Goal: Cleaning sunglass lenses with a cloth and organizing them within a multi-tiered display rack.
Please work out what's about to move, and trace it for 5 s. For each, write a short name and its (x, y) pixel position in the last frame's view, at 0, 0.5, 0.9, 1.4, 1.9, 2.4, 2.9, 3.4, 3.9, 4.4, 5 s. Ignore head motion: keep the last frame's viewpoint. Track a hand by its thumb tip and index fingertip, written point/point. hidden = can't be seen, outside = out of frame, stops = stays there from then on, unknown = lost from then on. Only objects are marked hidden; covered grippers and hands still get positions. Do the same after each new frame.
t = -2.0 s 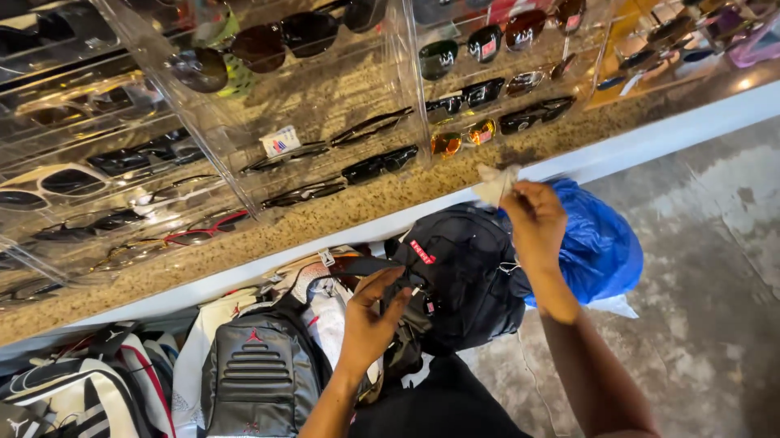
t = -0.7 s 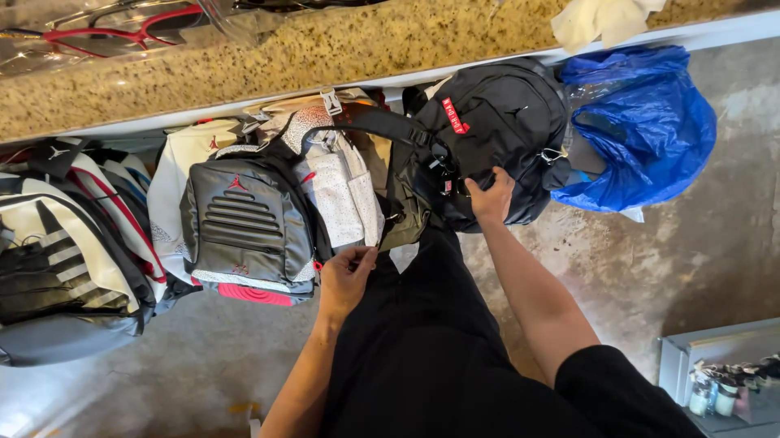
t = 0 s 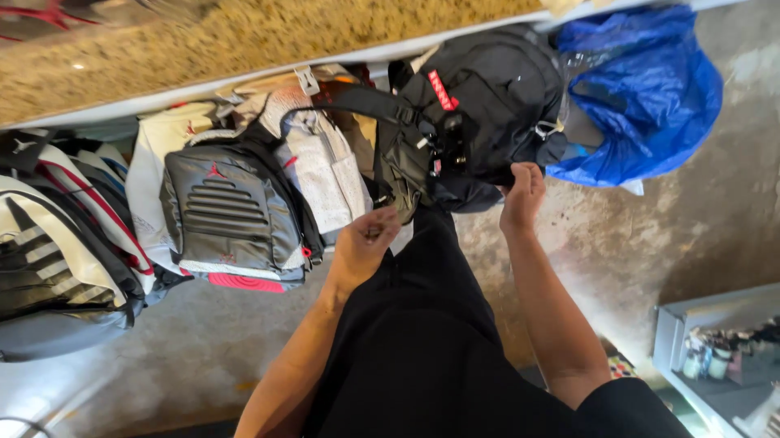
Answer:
black cleaning cloth: hidden (428, 206) (407, 213) (370, 99) outside outside outside outside outside outside outside
left hand: (399, 228)/(395, 222) (420, 217)/(412, 219) (384, 195)/(385, 221) (326, 83)/(342, 123) outside outside outside outside outside outside outside
right hand: (516, 163)/(512, 170) (426, 217)/(433, 197) (424, 202)/(425, 195) (401, 46)/(374, 35) outside outside outside outside outside outside outside

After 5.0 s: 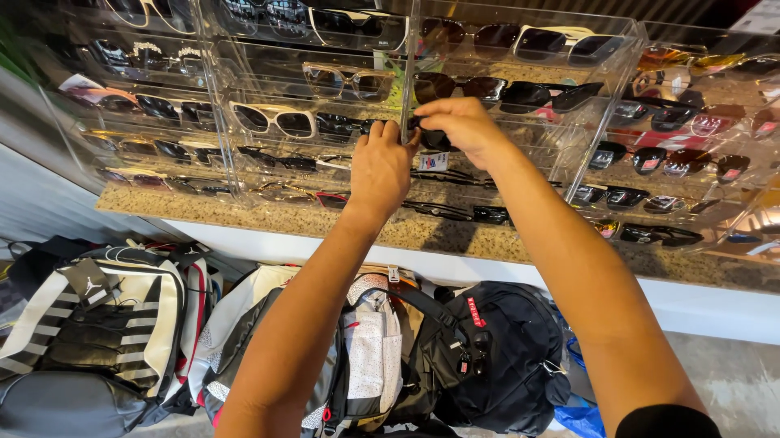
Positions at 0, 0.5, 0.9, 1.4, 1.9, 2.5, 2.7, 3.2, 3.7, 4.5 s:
black cleaning cloth: (431, 134) (429, 138) (429, 132) (432, 133) (426, 135) (442, 135) (425, 134) (516, 147) (466, 139) (463, 138)
right hand: (425, 122)/(419, 109) (436, 127)/(434, 132) (436, 120)/(443, 121) (458, 137)/(445, 138) (446, 136)/(421, 124) (466, 148)/(451, 149) (450, 144)/(433, 139) (534, 148)/(531, 155) (483, 144)/(476, 145) (474, 146)/(473, 154)

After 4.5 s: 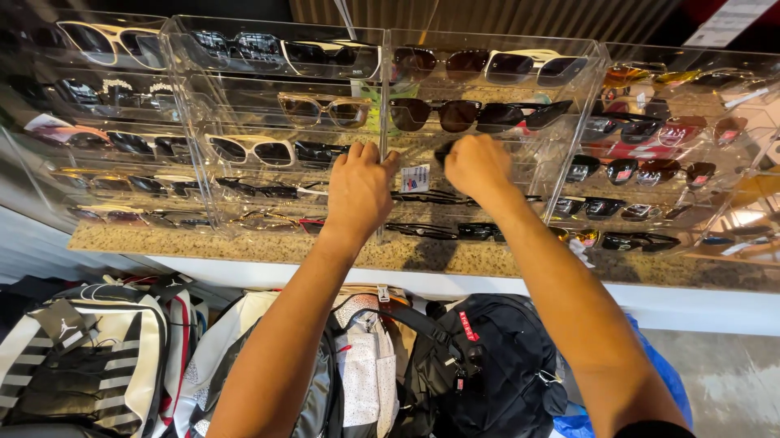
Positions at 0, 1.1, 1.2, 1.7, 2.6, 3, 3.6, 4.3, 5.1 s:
black cleaning cloth: (444, 153) (458, 163) (437, 159) (500, 165) (515, 163) (514, 162) (488, 153) (431, 171) (536, 171)
right hand: (455, 161)/(454, 168) (480, 170)/(479, 171) (465, 170)/(456, 171) (527, 172)/(536, 182) (533, 168)/(544, 172) (514, 171)/(547, 164) (509, 159)/(513, 161) (439, 168)/(442, 157) (560, 159)/(552, 149)

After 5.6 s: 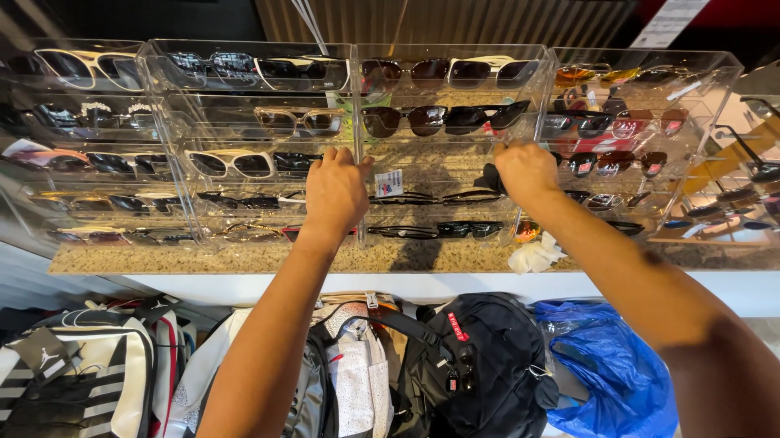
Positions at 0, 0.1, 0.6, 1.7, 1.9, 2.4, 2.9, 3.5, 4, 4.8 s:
black cleaning cloth: (490, 178) (485, 178) (402, 176) (379, 171) (378, 169) (376, 176) (411, 151) (416, 376) (431, 386) (442, 390)
left hand: (357, 179)/(370, 162) (357, 180)/(369, 163) (358, 182)/(370, 164) (359, 182)/(370, 161) (358, 185)/(369, 162) (357, 183)/(369, 163) (354, 182)/(367, 163) (418, 372)/(421, 347) (424, 390)/(422, 384) (430, 389)/(428, 393)
right hand: (510, 158)/(508, 157) (504, 161)/(504, 158) (410, 174)/(415, 158) (382, 169)/(388, 171) (381, 169)/(380, 169) (373, 179)/(374, 176) (421, 162)/(414, 151) (425, 357)/(413, 371) (441, 369)/(428, 359) (452, 366)/(445, 363)

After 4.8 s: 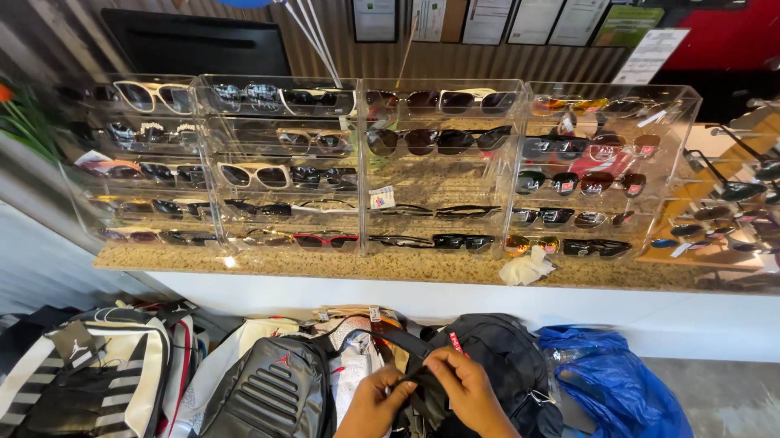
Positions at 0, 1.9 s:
black cleaning cloth: (424, 389) (435, 408)
left hand: (413, 389)/(411, 393) (418, 407)/(406, 344)
right hand: (433, 366)/(428, 364) (447, 411)/(439, 402)

